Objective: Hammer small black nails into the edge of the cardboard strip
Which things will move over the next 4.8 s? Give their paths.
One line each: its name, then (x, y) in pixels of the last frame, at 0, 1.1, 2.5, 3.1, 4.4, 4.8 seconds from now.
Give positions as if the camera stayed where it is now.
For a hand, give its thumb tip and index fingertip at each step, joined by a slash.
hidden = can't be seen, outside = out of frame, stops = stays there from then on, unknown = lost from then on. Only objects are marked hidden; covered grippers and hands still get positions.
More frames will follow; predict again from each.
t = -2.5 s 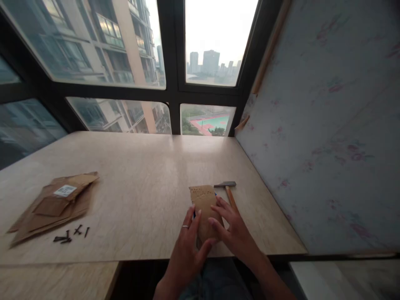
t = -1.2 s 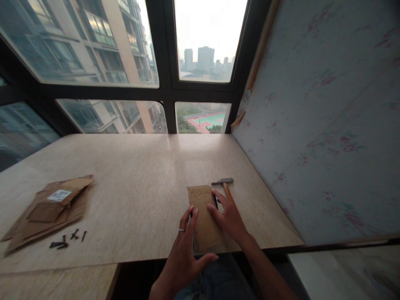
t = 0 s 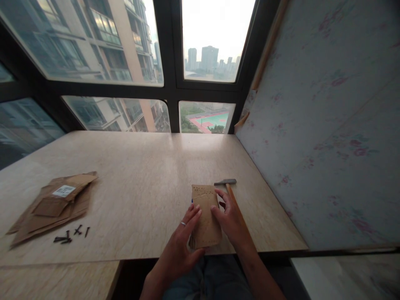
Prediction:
wooden-handled hammer: (232, 196) (232, 196) hidden (235, 200) (244, 217) (236, 220)
small black nail: (87, 232) (87, 232) hidden (76, 238) (204, 191) (205, 184)
left hand: (200, 245)/(201, 212) (203, 245)/(200, 213) (79, 240)/(81, 235) (69, 246)/(77, 242) (203, 191)/(200, 192) (202, 186)/(201, 187)
right hand: (215, 206)/(215, 190) (210, 205)/(207, 197) unknown

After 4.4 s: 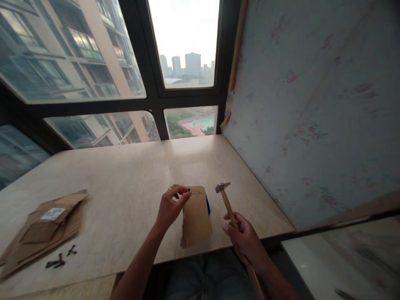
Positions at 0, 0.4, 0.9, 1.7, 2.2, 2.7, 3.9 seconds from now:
wooden-handled hammer: (229, 210) (224, 215) (224, 213) (224, 214) (224, 214) (224, 212) (218, 201)
small black nail: (189, 192) (190, 185) (190, 185) (200, 191) (200, 189) (201, 191) hidden
left hand: (190, 192)/(189, 194) (190, 187)/(190, 189) (191, 188)/(190, 189) (199, 192)/(201, 193) (198, 191)/(200, 193) (200, 192)/(202, 193) (200, 194)/(202, 194)
right hand: (223, 222)/(225, 220) (209, 230)/(219, 229) (211, 229)/(219, 226) (213, 225)/(218, 225) (212, 224)/(218, 223) (215, 220)/(219, 222) (220, 209)/(222, 222)

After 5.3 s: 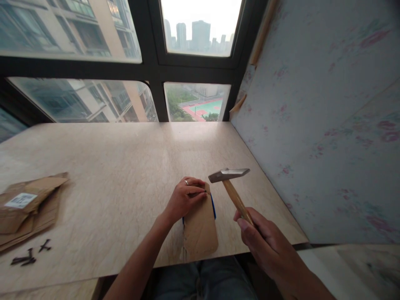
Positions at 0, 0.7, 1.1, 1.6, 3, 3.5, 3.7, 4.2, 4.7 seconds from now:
wooden-handled hammer: (236, 200) (233, 206) (238, 215) (242, 217) hidden hidden hidden (244, 228) (243, 222)
small black nail: hidden hidden hidden hidden hidden outside (31, 265) (177, 198) (201, 191)
left hand: (205, 194)/(207, 194) (203, 194)/(206, 192) (192, 192)/(201, 185) (177, 205)/(181, 197) (18, 274)/(24, 276) outside (27, 274)/(46, 260) (178, 202)/(176, 202) (198, 192)/(200, 192)
right hand: (238, 218)/(232, 228) (235, 222)/(231, 230) (227, 229)/(230, 228) (230, 235)/(232, 232) unknown

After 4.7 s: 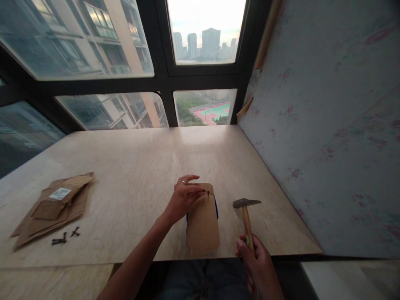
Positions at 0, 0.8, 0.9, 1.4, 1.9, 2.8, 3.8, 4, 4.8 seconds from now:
wooden-handled hammer: (248, 225) (243, 224) (243, 225) (246, 219) (234, 203) (230, 202) (233, 210) stops
right hand: (239, 236)/(240, 238) (234, 234)/(237, 237) (234, 234)/(237, 237) (240, 227)/(238, 234) (239, 224)/(231, 225) (233, 223)/(228, 224) (218, 228)/(225, 225) (218, 227)/(224, 225) (223, 221)/(228, 220)

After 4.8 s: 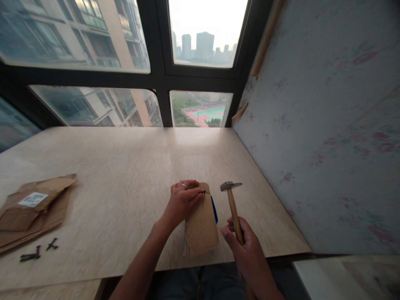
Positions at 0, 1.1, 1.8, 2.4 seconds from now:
wooden-handled hammer: (234, 212) (218, 208) (226, 200) (225, 201)
right hand: (224, 225)/(227, 224) (220, 222)/(219, 231) (225, 211)/(226, 222) (224, 214)/(225, 226)

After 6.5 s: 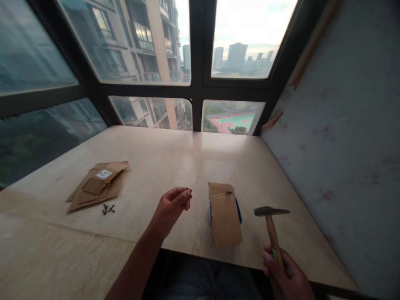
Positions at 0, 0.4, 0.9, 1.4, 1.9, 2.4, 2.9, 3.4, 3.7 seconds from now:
wooden-handled hammer: (273, 236) (265, 228) (257, 223) (256, 223) (255, 222) (256, 221) (256, 222) (262, 216) (263, 202)
small black nail: (190, 191) (221, 189) (223, 191) stops
left hand: (189, 193)/(189, 193) (221, 190)/(224, 190) (219, 190)/(224, 191) (219, 189)/(224, 192) (219, 189)/(225, 192) (219, 187)/(225, 191) (218, 188)/(225, 192) (220, 190)/(225, 192) (221, 191)/(225, 192)
right hand: (265, 249)/(264, 250) (259, 237)/(256, 242) (247, 232)/(248, 236) (244, 231)/(247, 234) (243, 231)/(246, 233) (242, 230)/(246, 232) (243, 230)/(247, 232) (254, 224)/(253, 227) (267, 218)/(256, 218)

